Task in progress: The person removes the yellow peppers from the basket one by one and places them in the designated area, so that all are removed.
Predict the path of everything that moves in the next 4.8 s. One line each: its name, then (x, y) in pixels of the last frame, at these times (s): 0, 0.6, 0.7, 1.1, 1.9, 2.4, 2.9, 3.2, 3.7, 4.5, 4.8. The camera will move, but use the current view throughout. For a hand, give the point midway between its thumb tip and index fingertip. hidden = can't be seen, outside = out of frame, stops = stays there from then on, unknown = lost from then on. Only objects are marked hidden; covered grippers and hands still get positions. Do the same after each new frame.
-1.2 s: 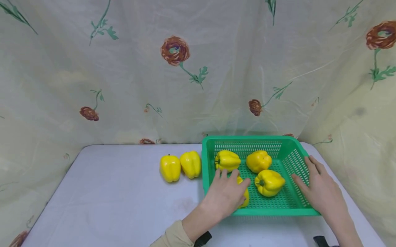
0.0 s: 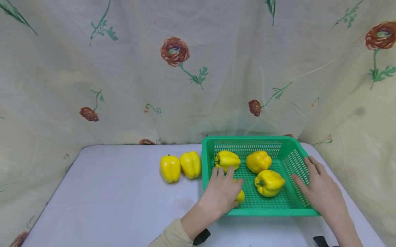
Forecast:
yellow bell pepper: (232, 193) (230, 183) (228, 182) (225, 177) (211, 167) (202, 166) (195, 166) (181, 164) (164, 162) (149, 166) (150, 169)
left hand: (242, 189) (238, 181) (236, 179) (231, 173) (220, 165) (210, 161) (208, 160) (196, 158) (179, 153) (162, 153) (162, 156)

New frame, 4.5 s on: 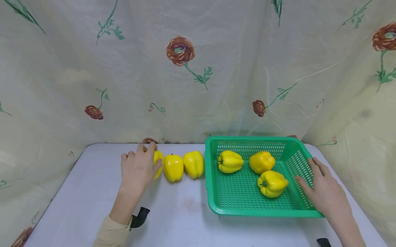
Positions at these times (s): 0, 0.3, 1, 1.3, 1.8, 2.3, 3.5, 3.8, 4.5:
left hand: (166, 152) (165, 155) (166, 158) (166, 159) (165, 159) (165, 165) (165, 164) (166, 165) (176, 160)

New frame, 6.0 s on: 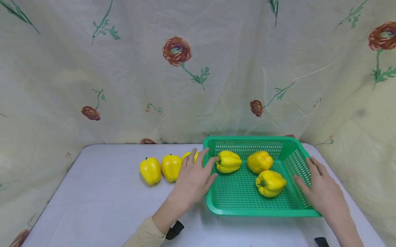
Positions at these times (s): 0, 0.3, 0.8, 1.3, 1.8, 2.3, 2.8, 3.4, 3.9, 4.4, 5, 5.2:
yellow bell pepper: (229, 162) (229, 162) (229, 162) (229, 162) (229, 162) (228, 164) (230, 170) (230, 174) (229, 177) stops
left hand: (221, 163) (225, 166) (232, 167) (235, 167) (235, 166) (232, 169) (232, 164) (232, 169) (235, 176) (235, 172) stops

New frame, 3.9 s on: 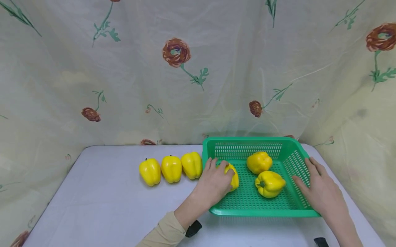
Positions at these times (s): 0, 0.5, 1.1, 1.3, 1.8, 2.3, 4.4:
yellow bell pepper: (228, 178) (227, 178) (226, 178) (226, 178) (227, 178) (227, 176) (211, 170)
left hand: (234, 176) (235, 173) (232, 173) (232, 173) (235, 177) (235, 175) (220, 169)

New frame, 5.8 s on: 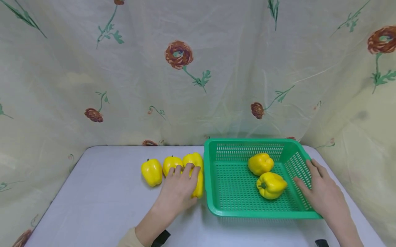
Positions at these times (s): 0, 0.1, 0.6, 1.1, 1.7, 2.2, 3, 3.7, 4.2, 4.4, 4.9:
yellow bell pepper: (194, 183) (194, 185) (195, 191) stops
left hand: (202, 179) (203, 180) (205, 186) (206, 189) (206, 190) (206, 188) (205, 188) (206, 185) (207, 178) (210, 175) (226, 179)

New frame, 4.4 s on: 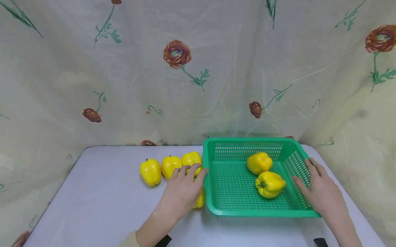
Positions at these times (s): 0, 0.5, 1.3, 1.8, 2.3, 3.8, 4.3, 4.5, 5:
yellow bell pepper: (270, 185) (270, 185) (270, 185) (270, 185) (271, 185) (266, 185) (263, 185) (260, 186) (255, 187)
left hand: (209, 175) (225, 179) (248, 183) (257, 187) (263, 187) (262, 186) (262, 184) (260, 180) (255, 180)

